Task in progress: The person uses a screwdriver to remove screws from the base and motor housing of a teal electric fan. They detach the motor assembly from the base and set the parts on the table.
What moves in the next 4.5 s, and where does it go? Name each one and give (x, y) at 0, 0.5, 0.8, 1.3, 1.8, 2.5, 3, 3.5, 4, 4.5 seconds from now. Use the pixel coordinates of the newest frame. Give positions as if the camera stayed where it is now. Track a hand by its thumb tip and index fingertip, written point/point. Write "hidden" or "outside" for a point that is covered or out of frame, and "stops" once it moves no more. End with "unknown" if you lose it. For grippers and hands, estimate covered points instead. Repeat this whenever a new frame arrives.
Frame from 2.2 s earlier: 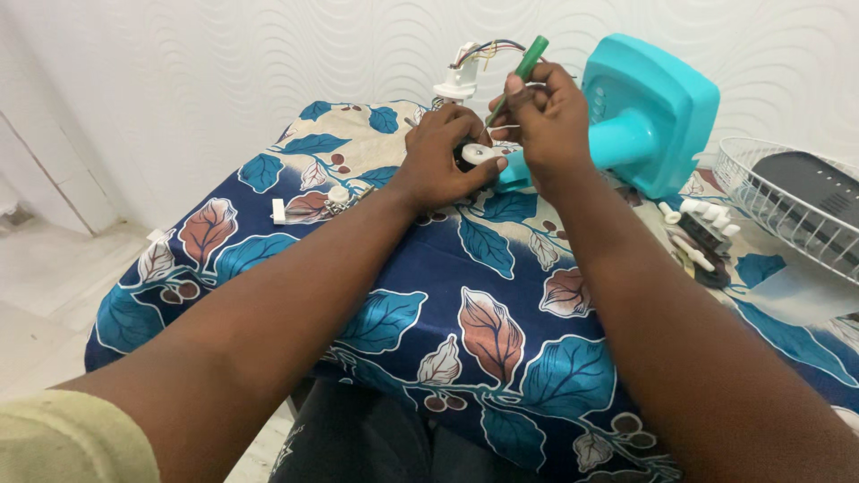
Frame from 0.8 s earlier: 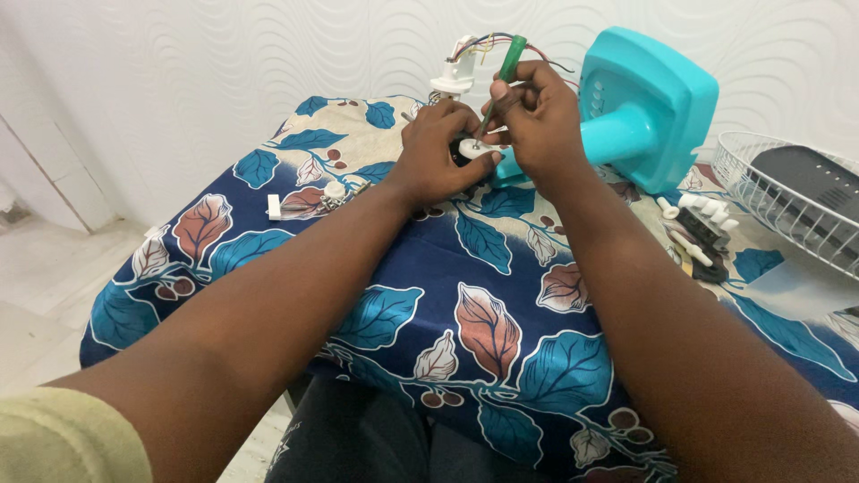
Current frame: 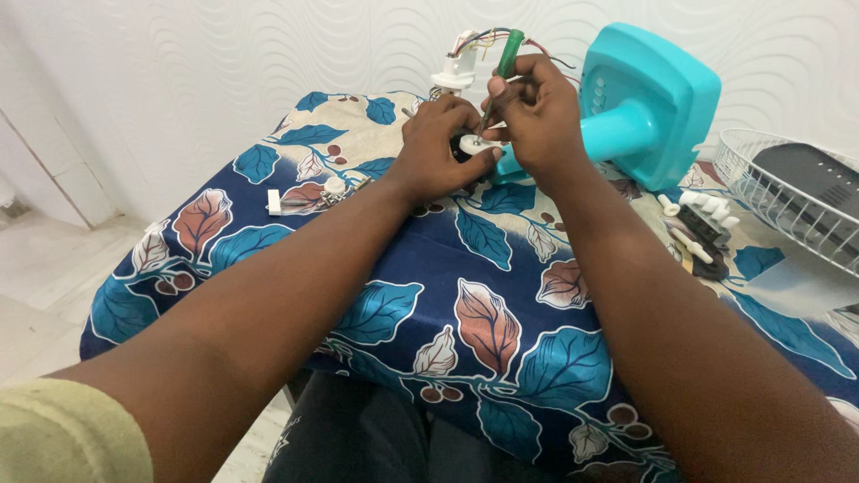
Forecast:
green-handled screwdriver: (501, 79) (493, 81) (502, 78) (497, 81) (505, 81) (509, 80) (513, 87) (517, 87) (519, 88) (512, 91)
left hand: (494, 159)/(477, 133) (496, 160)/(479, 130) (495, 161)/(481, 139) (495, 166)/(483, 138) (494, 166)/(482, 141) (493, 162)/(483, 136) (472, 148)/(482, 134) (461, 139)/(481, 134) (479, 151)/(477, 133) (482, 153)/(479, 134)
right hand: (494, 79)/(497, 76) (490, 84)/(481, 75) (491, 82)/(512, 24) (480, 83)/(505, 24) (491, 76)/(514, 26) (500, 77)/(521, 21) (510, 75)/(523, 29) (509, 71)/(529, 24) (506, 74)/(541, 33) (508, 77)/(521, 42)

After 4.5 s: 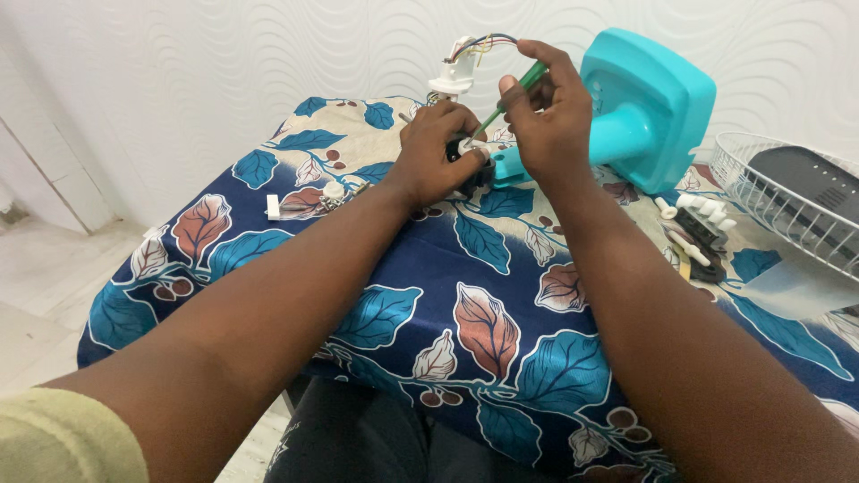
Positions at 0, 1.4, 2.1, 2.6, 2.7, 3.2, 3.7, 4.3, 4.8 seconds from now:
green-handled screwdriver: (510, 98) (502, 135) (503, 134) (515, 130) (515, 128) (509, 129) (519, 127) (546, 151) (538, 158)
left hand: (481, 159)/(477, 140) (442, 121)/(440, 104) (443, 114)/(428, 112) (439, 112)/(424, 109) (435, 110)/(424, 107) (449, 106)/(426, 104) (442, 104)/(426, 106) (441, 103)/(434, 111) (440, 105)/(432, 109)
right hand: (506, 84)/(519, 50) (466, 158)/(473, 133) (467, 195)/(476, 124) (464, 159)/(493, 109) (462, 155)/(493, 106) (452, 151)/(489, 107) (460, 141)/(499, 95) (557, 87)/(545, 105) (545, 95)/(531, 107)

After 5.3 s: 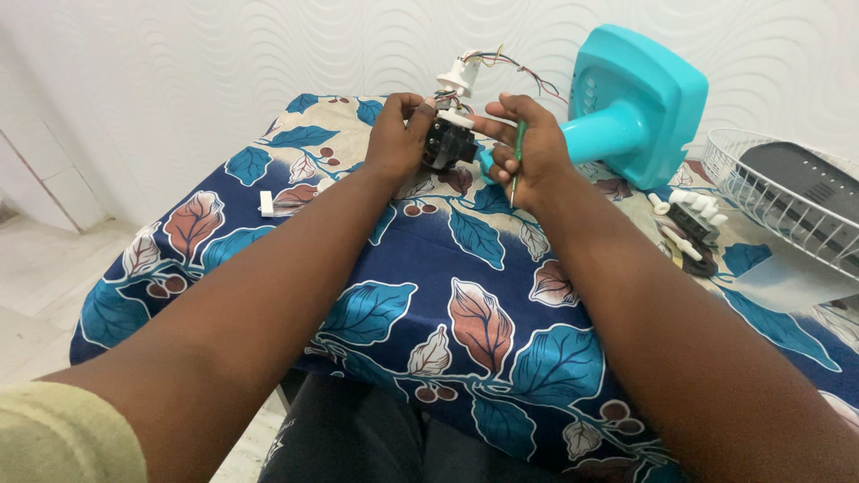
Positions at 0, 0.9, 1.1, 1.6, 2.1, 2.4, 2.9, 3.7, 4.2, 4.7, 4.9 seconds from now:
green-handled screwdriver: (517, 158) hidden hidden (506, 133) (498, 138) (492, 142) (504, 129) (496, 133) (497, 139) stops
left hand: (430, 103)/(422, 103) (427, 102)/(419, 112) (433, 107)/(419, 112) (435, 101)/(421, 115) (439, 104)/(422, 115) (437, 105)/(417, 116) (438, 107)/(418, 116) (416, 97)/(389, 112) (415, 99)/(370, 95) (416, 103)/(377, 117) (427, 134)/(402, 133)
right hand: (510, 101)/(493, 112) (479, 123)/(473, 140) (481, 128)/(475, 137) (485, 147)/(489, 135) (464, 120)/(473, 147) (441, 134)/(465, 154) (446, 148)/(491, 122) (447, 146)/(481, 120) (449, 145)/(475, 150) (449, 143)/(470, 150) (448, 142)/(467, 150)

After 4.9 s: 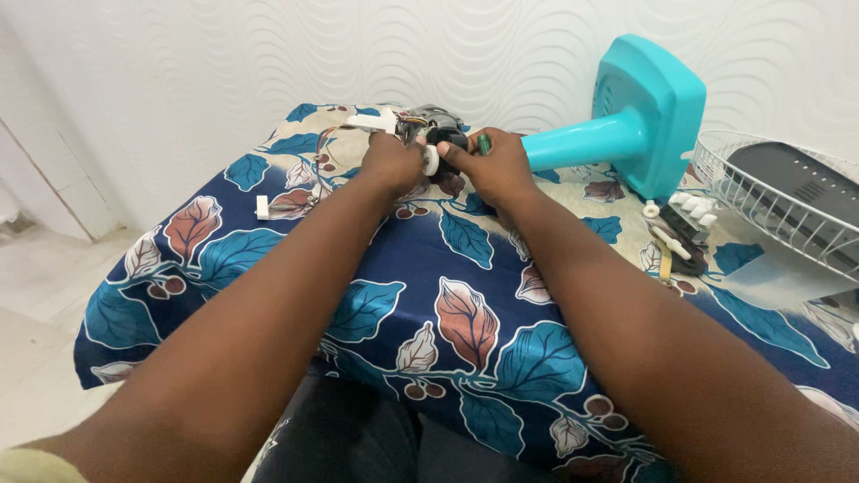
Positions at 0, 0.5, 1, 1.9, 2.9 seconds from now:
left hand: (422, 142)/(398, 141) (392, 200)/(380, 173) (311, 181)/(310, 168) (303, 194)/(305, 180) (304, 195)/(307, 184)

